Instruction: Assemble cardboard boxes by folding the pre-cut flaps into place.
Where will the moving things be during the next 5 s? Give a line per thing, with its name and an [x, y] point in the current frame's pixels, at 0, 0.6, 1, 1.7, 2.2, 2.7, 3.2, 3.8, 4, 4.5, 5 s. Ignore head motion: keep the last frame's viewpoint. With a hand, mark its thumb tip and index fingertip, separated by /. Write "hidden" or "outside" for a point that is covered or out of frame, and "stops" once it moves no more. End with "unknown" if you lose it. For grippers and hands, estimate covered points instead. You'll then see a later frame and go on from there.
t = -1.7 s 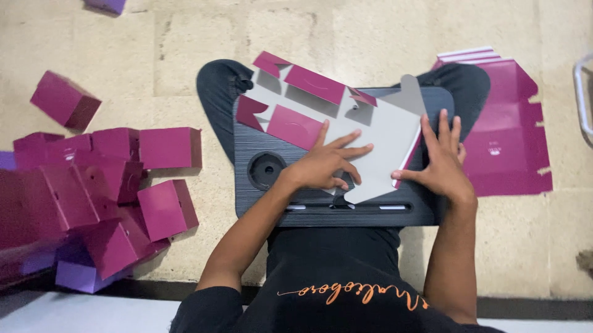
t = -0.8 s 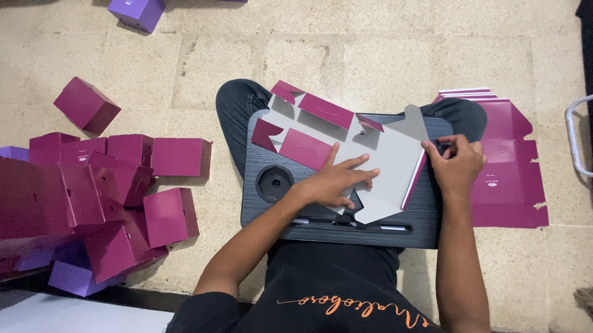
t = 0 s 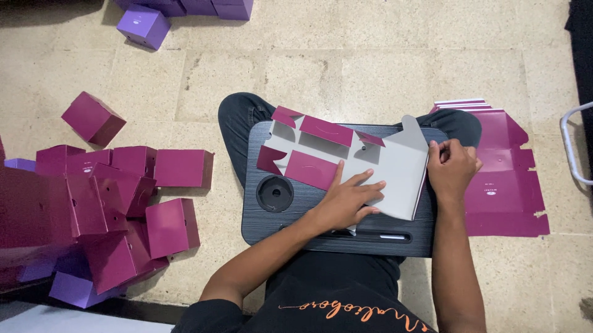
magenta cardboard box with grey interior: [347, 165] [345, 165] [342, 165] [343, 161] [351, 152] [347, 147] [351, 148] [373, 82] [369, 78] [361, 85] [357, 89]
left hand: [379, 212]/[381, 197] [356, 193]/[363, 187] [308, 170]/[313, 150] [298, 166]/[291, 141] [299, 179]/[292, 154] [300, 185]/[285, 162] [300, 177]/[306, 172] [325, 113]/[324, 118] [328, 110]/[326, 118] [335, 115]/[329, 125] [337, 122]/[339, 119]
right hand: [433, 145]/[439, 152] [416, 160]/[434, 145] [350, 253]/[357, 178] [352, 214]/[358, 182] [378, 191]/[400, 171] [362, 212]/[372, 193] [368, 192]/[390, 178] [395, 121]/[394, 121] [372, 110]/[376, 111] [367, 109]/[374, 111] [369, 117]/[368, 108]

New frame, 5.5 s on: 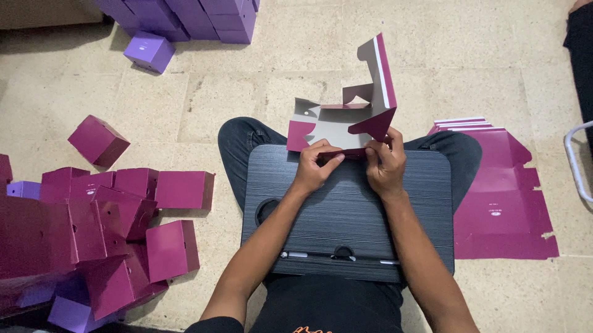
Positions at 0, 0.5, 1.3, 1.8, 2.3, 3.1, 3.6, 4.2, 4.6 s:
magenta cardboard box with grey interior: [352, 122] [363, 120] [350, 131] [349, 130] [350, 130] [349, 136] [351, 138] [349, 154] [345, 190]
left hand: [344, 156]/[346, 153] [324, 144]/[319, 127] [331, 147]/[321, 129] [341, 153]/[340, 136] [341, 156]/[348, 142] [356, 178]/[365, 177] [359, 182]/[369, 184] [343, 179]/[353, 188] [362, 200]/[373, 165]
right hand: [368, 147]/[366, 146] [385, 137]/[382, 142] [371, 144]/[372, 152] [368, 147]/[369, 156] [373, 145]/[372, 155] [371, 153]/[374, 148] [375, 152]/[381, 143] [379, 165]/[376, 155] [362, 162]/[367, 163]

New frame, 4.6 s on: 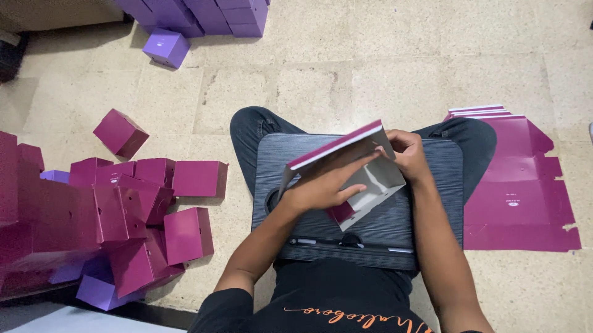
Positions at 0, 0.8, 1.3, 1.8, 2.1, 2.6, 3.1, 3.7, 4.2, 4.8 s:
magenta cardboard box with grey interior: [354, 176] [351, 184] [343, 163] [311, 141] [313, 142] [307, 155] [313, 152] [312, 153] [305, 155] [301, 152]
left hand: [371, 183]/[382, 148] [334, 211]/[341, 209] [335, 197]/[338, 193] [326, 168]/[335, 165] [336, 179]/[340, 178] [333, 184]/[338, 185] [332, 186]/[341, 181] [336, 187]/[343, 182] [334, 191]/[339, 186] [319, 185]/[328, 177]
right hand: [372, 149]/[378, 150] [367, 155]/[367, 128] [419, 127]/[401, 109] [406, 133]/[398, 111] [390, 188]/[385, 143] [340, 201]/[356, 186] [359, 179]/[371, 179] [355, 177]/[358, 169] [344, 182]/[349, 182] [346, 177]/[350, 179]

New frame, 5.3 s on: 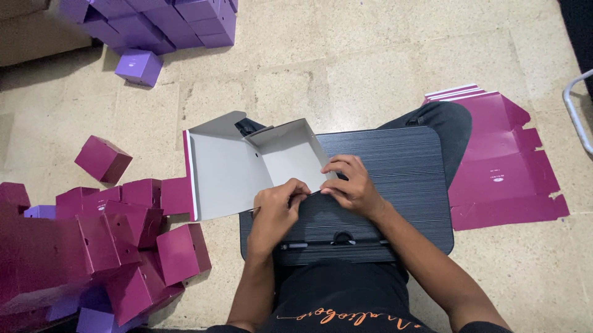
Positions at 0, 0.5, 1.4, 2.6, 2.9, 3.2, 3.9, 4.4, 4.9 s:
magenta cardboard box with grey interior: [273, 166] [280, 163] [290, 162] [332, 161] [331, 150] [339, 164] [335, 171] [332, 174] [333, 177]
left hand: [304, 197]/[309, 193] [302, 198]/[312, 183] [335, 204]/[338, 174] [322, 204]/[335, 213] [301, 196]/[324, 192] [307, 204]/[325, 202] [287, 188]/[300, 188] [285, 176]/[283, 173] [298, 177]/[289, 165]
right hand: [319, 189]/[324, 191] [325, 191]/[330, 192] [325, 191]/[332, 194] [397, 161]/[368, 139] [425, 157]/[384, 158] [381, 158]/[376, 146] [374, 153]/[375, 141] [364, 155]/[364, 133] [356, 159]/[354, 143]

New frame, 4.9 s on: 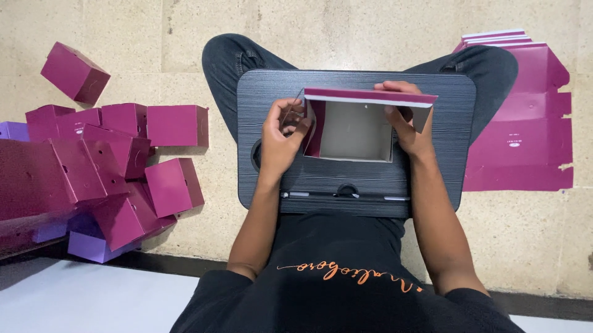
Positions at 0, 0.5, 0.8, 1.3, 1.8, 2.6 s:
magenta cardboard box with grey interior: [352, 125] [349, 126] [341, 118] [336, 113] [334, 115] [336, 118]
left hand: [310, 121]/[301, 104] [323, 133]/[290, 101] [289, 124]/[288, 102] [282, 100]/[288, 85] [278, 99]/[283, 98] [288, 113]/[292, 95]
right hand: [384, 106]/[384, 85] [381, 107]/[380, 88] [378, 105]/[378, 90] [376, 112]/[378, 97] [372, 113]/[373, 96] [372, 110]/[374, 92]

